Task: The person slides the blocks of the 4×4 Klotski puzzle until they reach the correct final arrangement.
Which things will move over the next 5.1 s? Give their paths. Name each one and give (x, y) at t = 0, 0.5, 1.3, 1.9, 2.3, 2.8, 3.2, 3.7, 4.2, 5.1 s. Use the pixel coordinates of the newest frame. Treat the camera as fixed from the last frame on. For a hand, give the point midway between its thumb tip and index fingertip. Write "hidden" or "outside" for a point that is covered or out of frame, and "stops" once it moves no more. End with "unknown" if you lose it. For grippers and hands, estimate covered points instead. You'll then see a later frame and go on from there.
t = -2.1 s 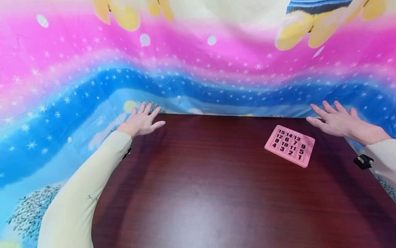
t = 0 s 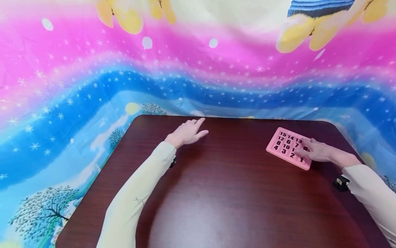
pink sliding number puzzle board: (291, 148) (286, 150) (267, 155) (255, 159) (246, 163) (238, 171) (235, 175) stops
pink number 9 tile: (305, 149) hidden hidden hidden hidden hidden hidden hidden (246, 169) (244, 163)
pink number 5 tile: (303, 154) (303, 154) (303, 154) (303, 154) (303, 154) (303, 154) (303, 154) (303, 154) (303, 154) (267, 169)
left hand: (208, 125) (225, 133) (243, 148) (242, 150) (236, 153) (226, 168) (223, 175) stops
right hand: (302, 146) (295, 152) (275, 157) (262, 161) (253, 165) (246, 171) (243, 176) (248, 181) (248, 183) (245, 180)

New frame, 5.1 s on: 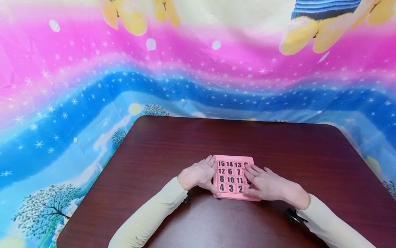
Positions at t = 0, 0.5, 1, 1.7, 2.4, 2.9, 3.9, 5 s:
pink number 1 tile: (250, 189) (250, 189) (250, 189) (250, 189) (250, 190) (249, 181) stops
right hand: (246, 182) (250, 196) (250, 189) (252, 203) (252, 211) (250, 201) (245, 206) (239, 205)

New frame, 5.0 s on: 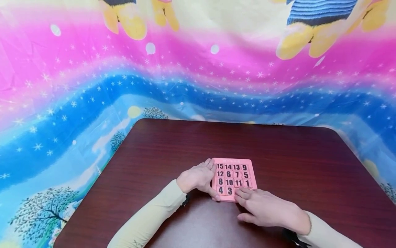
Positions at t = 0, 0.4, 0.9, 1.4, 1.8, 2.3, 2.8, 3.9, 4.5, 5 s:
pink number 3 tile: (230, 192) (230, 191) (236, 191) (239, 191) hidden hidden hidden hidden hidden hidden
pink number 4 tile: (220, 191) (220, 191) (220, 191) (220, 191) (220, 191) (220, 191) (227, 191) hidden hidden (230, 192)
pink number 8 tile: (220, 182) (220, 182) (220, 182) (220, 182) (220, 182) (220, 182) (220, 182) (220, 182) (221, 190) (221, 191)
right hand: (238, 207) (234, 205) (241, 205) (244, 205) (232, 203) (227, 206) (234, 205) (226, 193) (227, 204) (227, 189)

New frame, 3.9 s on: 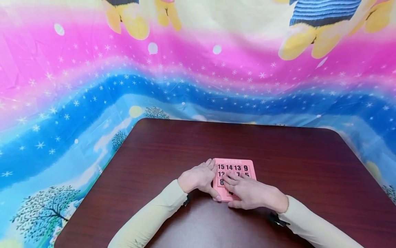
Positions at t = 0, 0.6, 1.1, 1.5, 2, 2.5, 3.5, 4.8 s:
pink number 8 tile: (222, 183) (222, 190) stops
pink number 12 tile: (221, 174) (221, 174) (221, 174) (221, 175) (221, 176) (221, 178) (222, 183) (222, 183)
right hand: (228, 194) (228, 205) (228, 189) (225, 185) unknown

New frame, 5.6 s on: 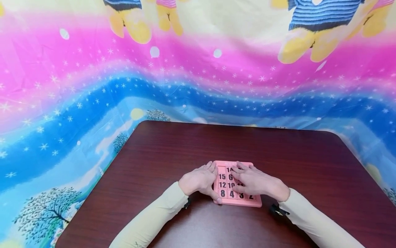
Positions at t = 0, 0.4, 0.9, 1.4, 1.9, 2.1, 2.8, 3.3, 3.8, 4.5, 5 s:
pink number 9 tile: hidden hidden hidden hidden hidden hidden hidden (246, 171) (245, 171) (238, 170) (238, 170)
pink number 14 tile: (230, 170) (229, 170) (222, 169) stops
right hand: (234, 181) (232, 181) (224, 180) (239, 178) (240, 179) (238, 180) (237, 178) (250, 180) (249, 181) (242, 182) (251, 190)

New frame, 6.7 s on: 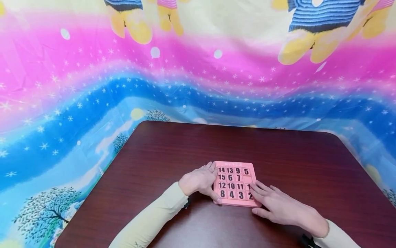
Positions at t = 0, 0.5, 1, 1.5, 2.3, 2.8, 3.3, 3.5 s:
pink number 1 tile: (249, 187) (249, 185) (247, 179) stops
pink number 2 tile: (251, 196) (251, 196) (251, 196) (251, 196) (250, 195) (248, 186) stops
right hand: (253, 200) (252, 198) (251, 191) (254, 198) (255, 210) (253, 201) (247, 210) (245, 210)

